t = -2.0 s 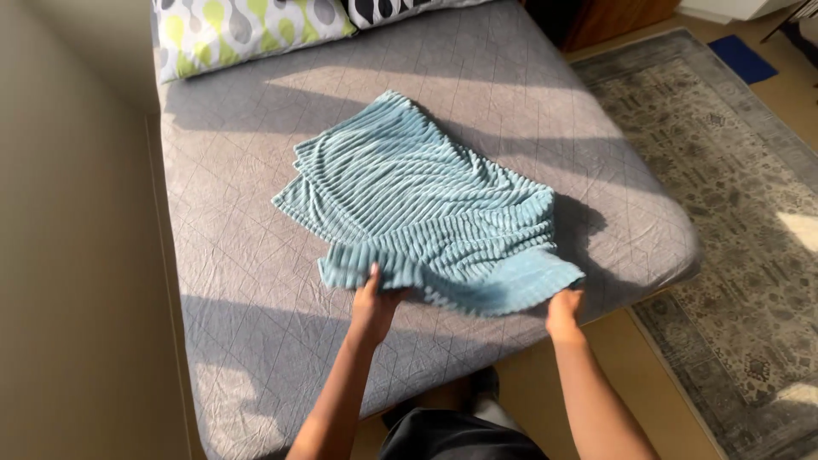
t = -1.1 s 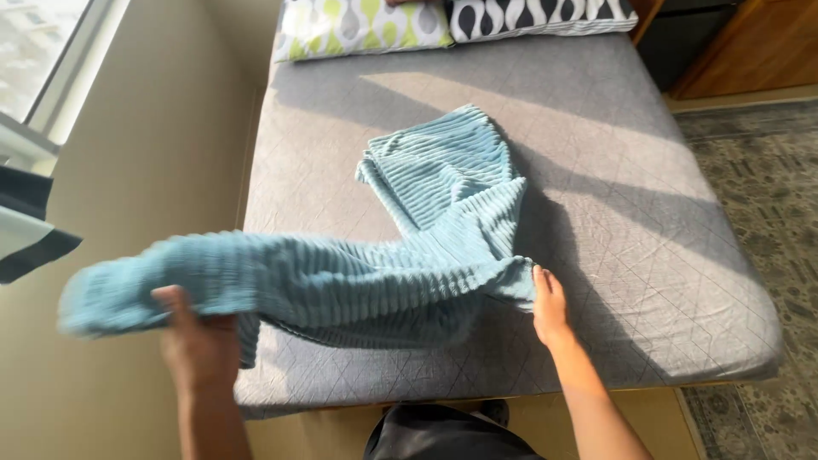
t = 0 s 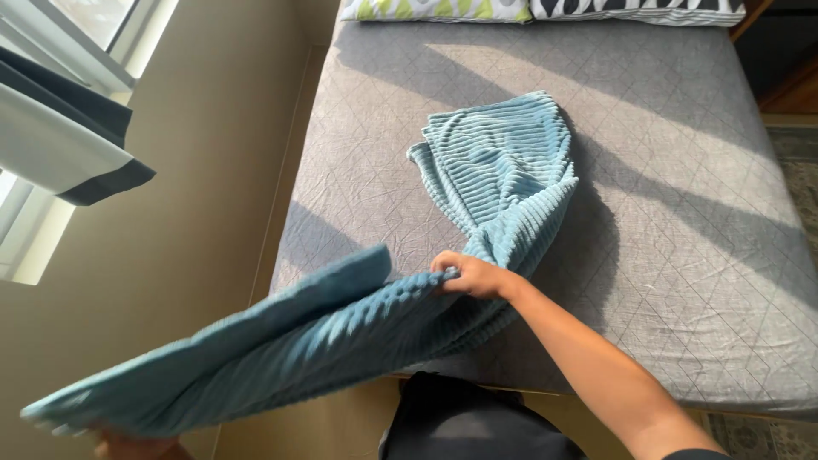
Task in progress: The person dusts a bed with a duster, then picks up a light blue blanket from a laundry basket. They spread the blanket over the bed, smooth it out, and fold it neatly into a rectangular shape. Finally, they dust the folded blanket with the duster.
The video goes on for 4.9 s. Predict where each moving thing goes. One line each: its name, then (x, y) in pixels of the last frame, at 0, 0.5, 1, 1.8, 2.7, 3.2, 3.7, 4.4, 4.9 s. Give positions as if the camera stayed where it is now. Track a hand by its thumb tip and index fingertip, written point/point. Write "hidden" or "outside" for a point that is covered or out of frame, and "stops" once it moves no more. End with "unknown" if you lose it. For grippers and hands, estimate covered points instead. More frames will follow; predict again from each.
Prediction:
light blue ribbed blanket: (492, 243) (496, 240) (502, 243) (405, 252) (445, 260) (401, 267) (535, 260) (561, 208) (516, 221)
left hand: (169, 378)/(188, 377) (427, 312)/(447, 302) (455, 347)/(432, 322) (182, 349)/(186, 320) (404, 272)/(419, 255) (280, 248)/(280, 239) (361, 303)/(360, 299) (470, 181)/(452, 152) (362, 400)/(362, 415)
right hand: (438, 296)/(436, 286) (445, 388)/(437, 383) (494, 336)/(490, 320) (485, 227)/(473, 212) (475, 341)/(466, 320) (527, 285)/(501, 265) (692, 295)/(687, 274) (745, 231)/(776, 205) outside

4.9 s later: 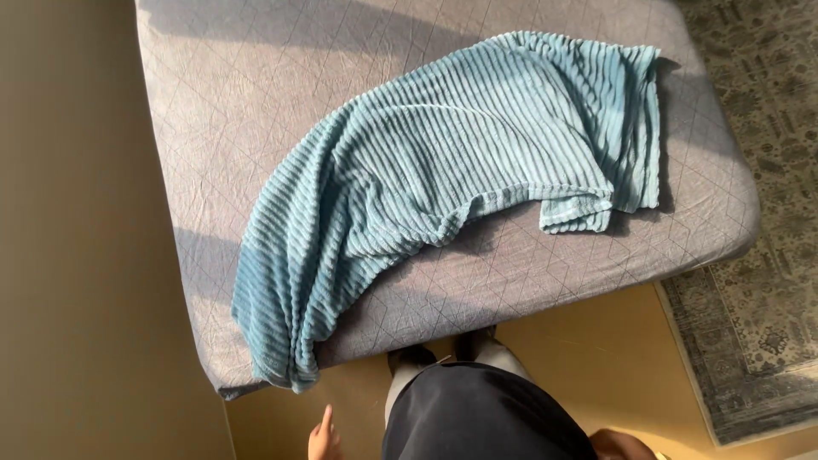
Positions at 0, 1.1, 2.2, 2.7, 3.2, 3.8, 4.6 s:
light blue ribbed blanket: (428, 160) (438, 180) (483, 172) (483, 172) (483, 172) (537, 140) (571, 157)
left hand: (328, 401)/(337, 410) (440, 380)/(421, 375) (735, 451)/(696, 453) (805, 280)/(764, 290) (732, 164)/(707, 156) (736, 141)/(725, 134) (812, 192)/(785, 204)
right hand: (585, 414)/(581, 423) (645, 198)/(650, 203) outside outside (768, 50)/(755, 39) outside outside

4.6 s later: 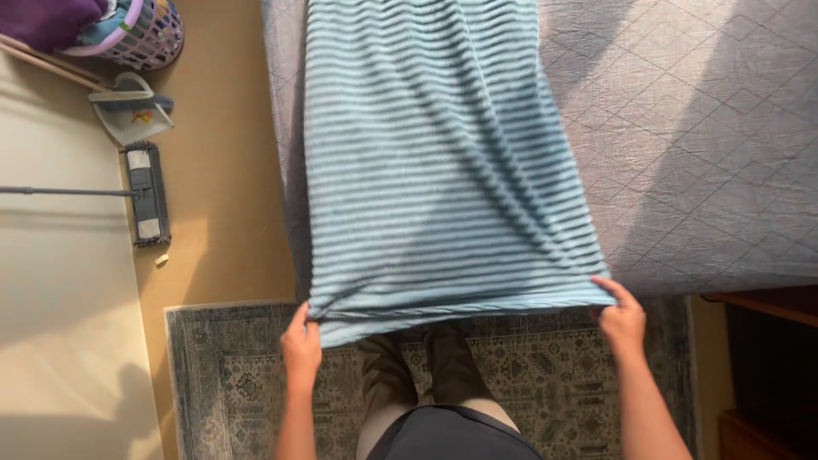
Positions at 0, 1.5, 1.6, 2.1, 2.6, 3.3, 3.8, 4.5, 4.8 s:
light blue ribbed blanket: (435, 160) (442, 72) (428, 64) (378, 146) (371, 138) outside outside (437, 24) (450, 19)
left hand: (314, 314)/(310, 294) (142, 189)/(172, 155) (87, 236)/(115, 195) (198, 323)/(210, 304) (208, 330)/(235, 325) outside (248, 182)/(277, 191) (390, 256)/(388, 252) (444, 229)/(448, 238)
right hand: (610, 307)/(599, 275) (792, 193)/outside (730, 228)/(769, 185) (691, 292)/(702, 285) (613, 354)/(617, 313) outside (655, 136)/(663, 118) (690, 237)/(762, 203) (734, 205)/(778, 170)

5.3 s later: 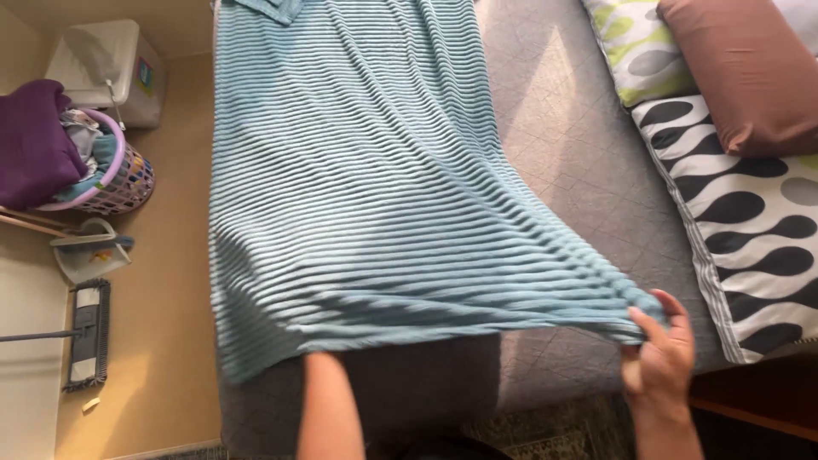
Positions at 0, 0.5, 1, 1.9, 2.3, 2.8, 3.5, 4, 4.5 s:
light blue ribbed blanket: (371, 192) (387, 194) (344, 211) (97, 231) (95, 229) (82, 241) (317, 248) (313, 260) (344, 234)
left hand: (411, 325)/(425, 310) (234, 345)/(251, 330) (304, 424)/(275, 380) outside outside outside (267, 425)/(235, 375) (327, 374)/(326, 351) (359, 388)/(348, 364)
right hand: (634, 311)/(659, 289) (604, 304)/(628, 287) (502, 270)/(528, 226) (291, 319)/(291, 310) (414, 262)/(418, 262) (262, 380)/(269, 356) (411, 356)/(401, 351) (419, 357)/(388, 359) (363, 357)/(358, 352)

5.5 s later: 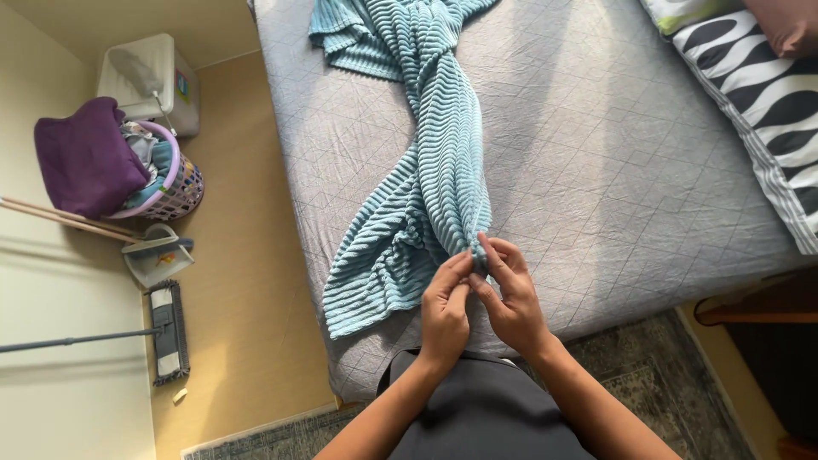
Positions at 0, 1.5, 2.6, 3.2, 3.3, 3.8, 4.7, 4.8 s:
light blue ribbed blanket: (441, 153) (428, 116) (412, 156) (422, 170) (421, 173) (424, 187) (443, 183) (442, 197)
left hand: (465, 279)/(473, 255) (424, 233)/(421, 216) (274, 234)/(278, 222) (336, 279)/(334, 275) (340, 279)/(337, 274) (359, 272)/(358, 268) (376, 304)/(368, 300) (381, 327)/(369, 319)
right hand: (475, 277)/(478, 237) (439, 236)/(434, 204) (580, 212)/(567, 209) (534, 264)/(537, 251) (514, 273)/(525, 255) (456, 250)/(477, 236) (576, 287)/(578, 275) (575, 310)/(576, 297)

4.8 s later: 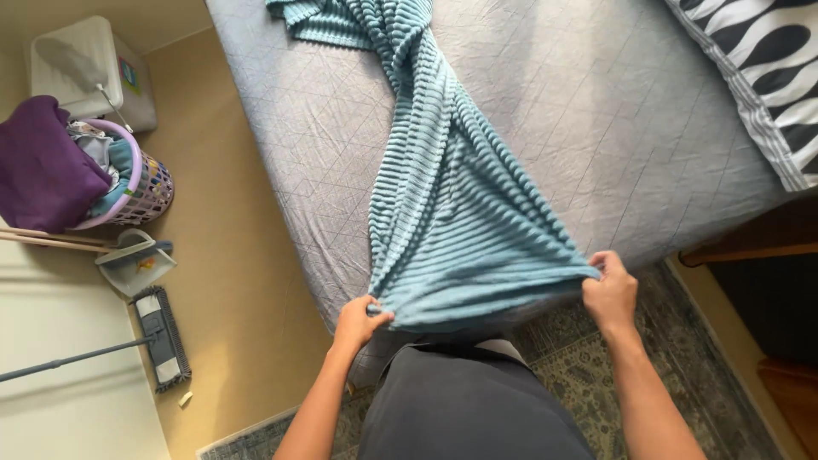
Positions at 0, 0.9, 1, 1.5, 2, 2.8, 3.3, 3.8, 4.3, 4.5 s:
light blue ribbed blanket: (441, 172) (419, 90) (416, 13) (445, 10) (418, 210) (391, 156) (376, 118) (368, 140) (393, 191) (402, 211)
left hand: (392, 314)/(378, 307) (361, 202)/(368, 199) (300, 42)/(310, 47) (265, 178)/(261, 154) unknown
right hand: (591, 275)/(590, 262) (555, 185)/(551, 191) (590, 37)/(580, 39) (679, 54)/(656, 26) (563, 325)/(552, 327) (560, 313)/(540, 291) (589, 85)/(581, 75) (550, 262)/(529, 247) (581, 308)/(566, 278) (576, 339)/(560, 307)

